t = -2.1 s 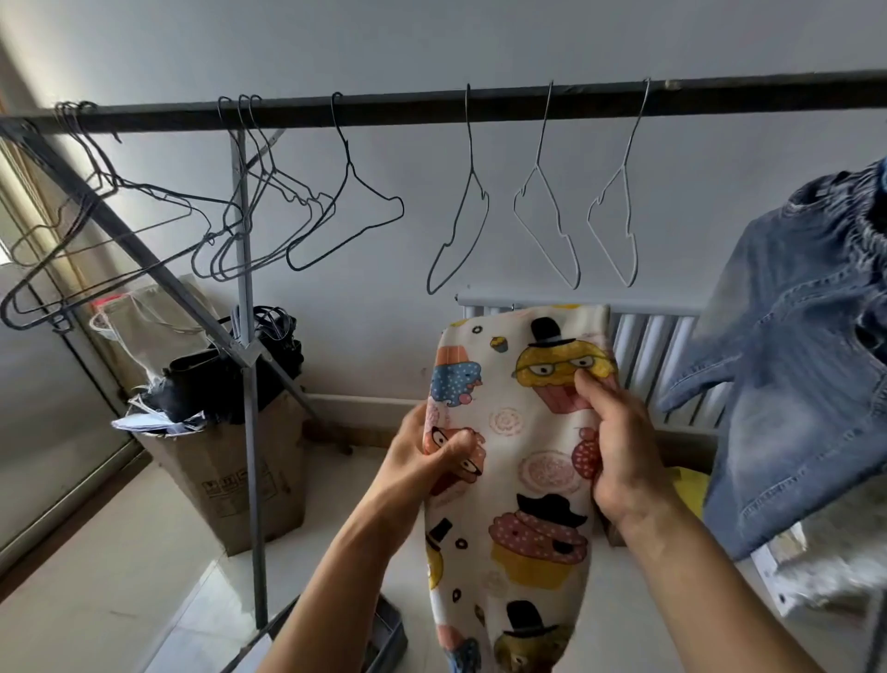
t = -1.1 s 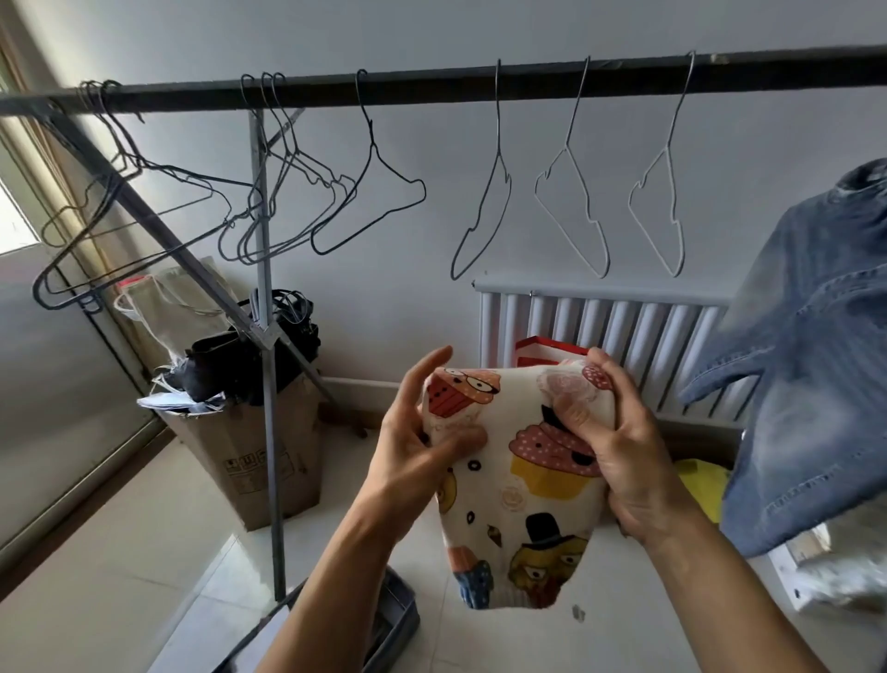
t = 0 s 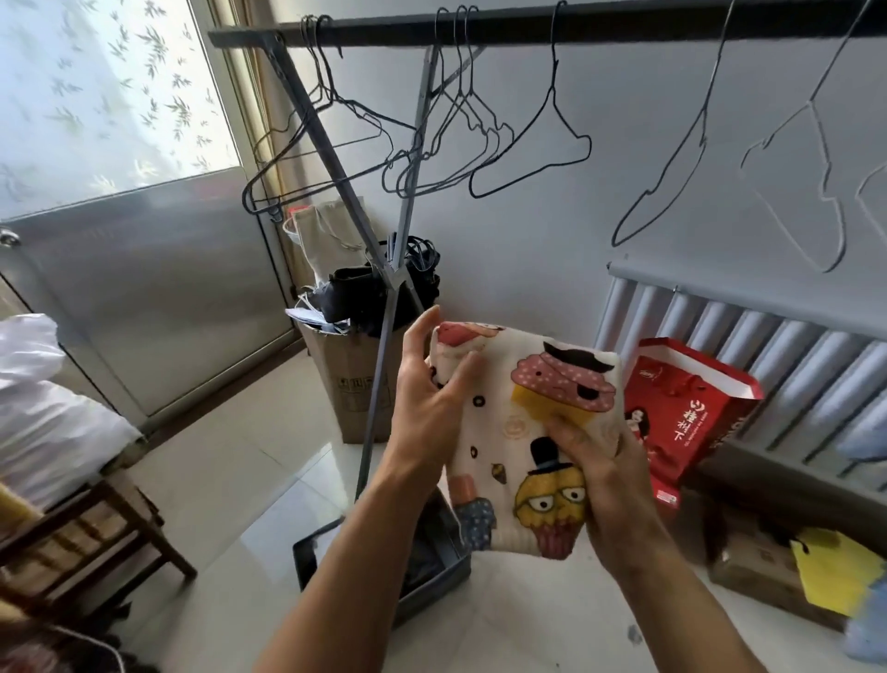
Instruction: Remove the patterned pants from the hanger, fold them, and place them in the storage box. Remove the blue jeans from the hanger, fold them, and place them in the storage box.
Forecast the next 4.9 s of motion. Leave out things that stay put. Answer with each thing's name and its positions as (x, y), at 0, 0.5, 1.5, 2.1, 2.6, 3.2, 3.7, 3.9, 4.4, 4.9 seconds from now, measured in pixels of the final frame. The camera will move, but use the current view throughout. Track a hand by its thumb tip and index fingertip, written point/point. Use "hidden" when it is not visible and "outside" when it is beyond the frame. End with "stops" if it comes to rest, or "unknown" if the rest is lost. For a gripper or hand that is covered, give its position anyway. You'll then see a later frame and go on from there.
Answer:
cupcake-patterned pants: (524, 437) (348, 385) (334, 433) (388, 508) (393, 545) (381, 527) (381, 527) (381, 527) (381, 527) hidden
left hand: (482, 351)/(443, 308) (316, 341)/(288, 336) (311, 432)/(314, 438) (364, 519)/(363, 513) (358, 537)/(356, 530) (362, 517)/(364, 517) (359, 456)/(366, 457) (363, 435)/(371, 435) (463, 406)/(478, 406) (853, 493)/outside
right hand: (539, 421)/(554, 386) (377, 355)/(375, 357) (345, 436)/(347, 436) (397, 509)/(404, 506) (400, 549)/(407, 542) (376, 513)/(382, 511) (369, 455)/(364, 456) (370, 438)/(361, 437) (478, 411)/(465, 409) (877, 516)/(844, 502)

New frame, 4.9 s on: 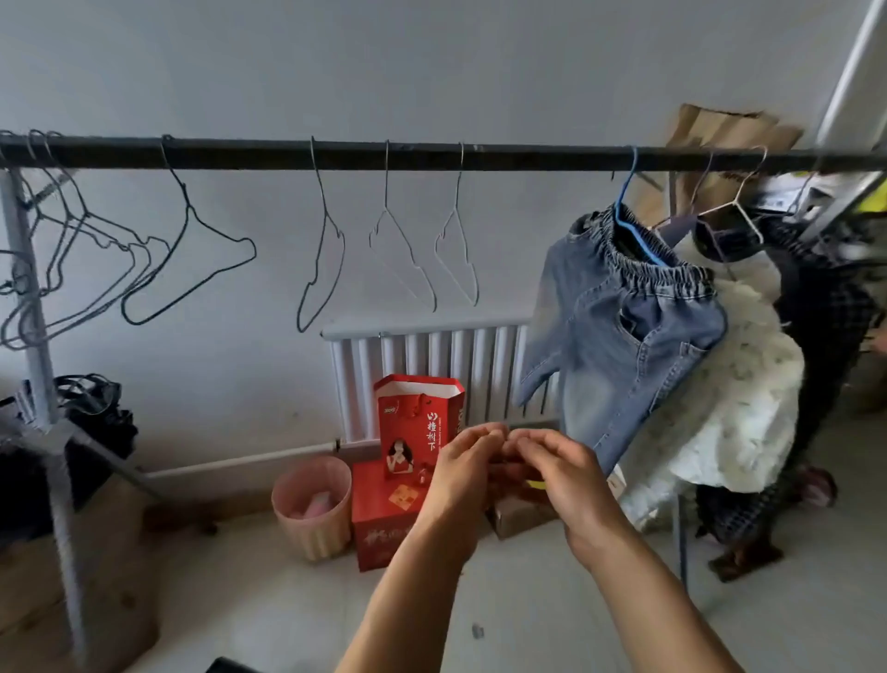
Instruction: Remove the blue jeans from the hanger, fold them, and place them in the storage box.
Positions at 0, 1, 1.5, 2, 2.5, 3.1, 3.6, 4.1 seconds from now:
blue jeans: (617, 333) (584, 349) (560, 335) (564, 356) (500, 503) (468, 506) (465, 535) (437, 506)
blue plastic hanger: (631, 229) (645, 215) (635, 199) (609, 214) (558, 347) (554, 360) (570, 365) (610, 245)
left hand: (502, 436)/(518, 433) (566, 345)/(571, 343) (560, 328)/(569, 323) (606, 313)/(597, 290) (591, 399)/(546, 396) (549, 440)/(540, 431) (522, 436)/(511, 439) (461, 401)/(469, 417)
right hand: (517, 442)/(502, 444) (655, 257)/(657, 260) (638, 232)/(641, 240) (599, 264)/(599, 277) (544, 381)/(546, 382) (544, 361)/(540, 357) (549, 337)/(556, 349) (607, 241)/(603, 251)

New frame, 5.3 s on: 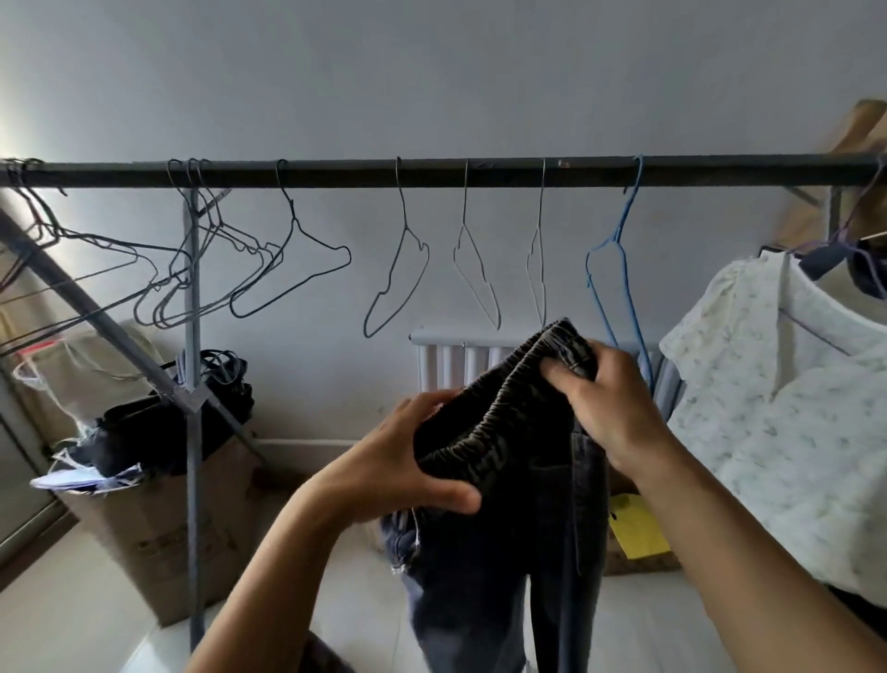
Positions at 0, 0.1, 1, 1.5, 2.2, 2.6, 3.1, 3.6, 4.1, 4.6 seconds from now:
blue jeans: (506, 506) (510, 508) (447, 539) (479, 546) (461, 553) (475, 542) (448, 548) (466, 546) (380, 569) (336, 608)
left hand: (475, 502)/(467, 404) (443, 510)/(437, 447) (393, 400)/(381, 390) (421, 398)/(396, 430) (456, 374)/(497, 391) (456, 446)/(454, 423) (444, 390)/(447, 396) (374, 544)/(417, 509) (318, 481)/(345, 490) (232, 480)/(244, 457)
right hand: (540, 354)/(541, 360) (550, 345)/(552, 365) (535, 416)/(555, 414) (502, 399)/(538, 428) (458, 413)/(517, 342) (513, 383)/(521, 330) (504, 505)/(477, 478) (500, 405)/(462, 413) (469, 507)/(428, 458) (400, 487)/(385, 425)

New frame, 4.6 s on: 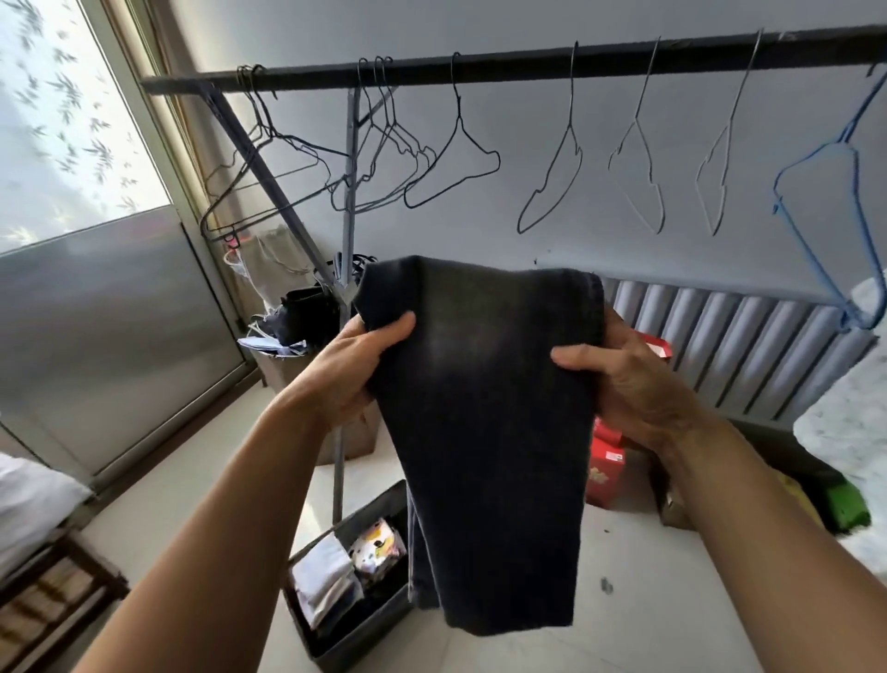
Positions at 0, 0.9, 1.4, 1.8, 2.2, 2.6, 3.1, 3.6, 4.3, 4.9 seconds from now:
blue jeans: (488, 430) (439, 400) (432, 367) (423, 409) (391, 408) (420, 379) (439, 342) (411, 389) (383, 363) (319, 359)
left hand: (418, 322)/(427, 307) (374, 314)/(373, 259) (372, 307)/(361, 296) (400, 288)/(389, 279) (414, 262)/(392, 267) (433, 206)/(417, 246) (372, 385)/(404, 373) (361, 349)/(372, 341) (332, 299)/(286, 280) (299, 293)/(279, 249)
right hand: (550, 351)/(540, 301) (506, 307)/(506, 263) (518, 281)/(523, 269) (500, 294)/(522, 267) (357, 375)/(419, 324) (435, 324)/(443, 332) (488, 270)/(467, 272) (445, 355)/(443, 336) (448, 343)/(460, 311) (311, 366)/(340, 276)

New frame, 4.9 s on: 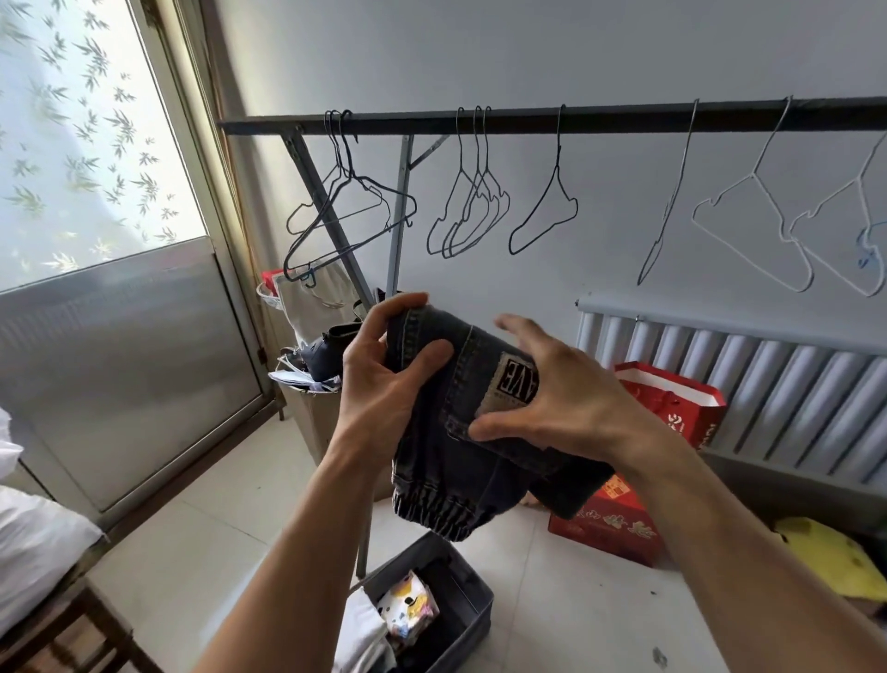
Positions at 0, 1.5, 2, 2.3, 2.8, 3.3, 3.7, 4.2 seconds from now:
blue jeans: (471, 423) (405, 424) (374, 466) (373, 508) (411, 584) (403, 583) stops
left hand: (446, 347)/(429, 300) (350, 387)/(373, 407) (328, 442)/(341, 463) (349, 500)/(359, 515) (402, 607)/(406, 618) (406, 618)/(402, 609) (415, 608)/(405, 611) (394, 564)/(397, 561)
right hand: (464, 431)/(482, 329) (425, 391)/(413, 411) (379, 432)/(387, 450) (386, 473)/(392, 500) (434, 589)/(432, 590) (424, 586)/(420, 584) (426, 587)/(435, 581) (409, 558)/(405, 561)

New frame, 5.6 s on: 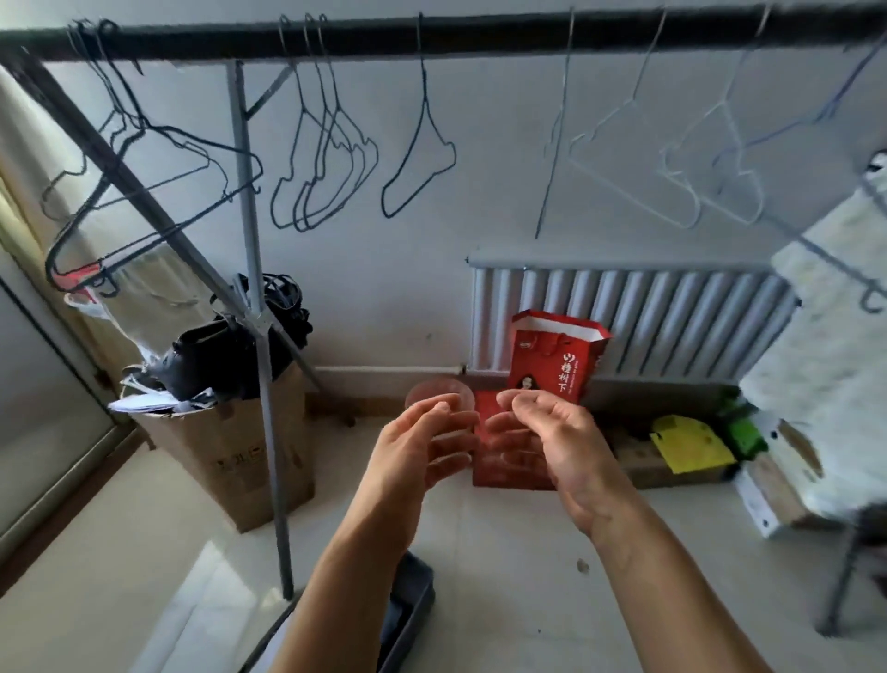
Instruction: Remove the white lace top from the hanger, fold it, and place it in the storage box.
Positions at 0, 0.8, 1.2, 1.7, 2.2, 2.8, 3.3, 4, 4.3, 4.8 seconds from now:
white lace top: (832, 361) (832, 361) outside outside outside outside outside outside outside outside
left hand: (448, 405)/(469, 400) outside outside outside outside outside outside outside outside outside
right hand: (515, 397)/(496, 401) outside outside outside outside outside outside outside outside outside

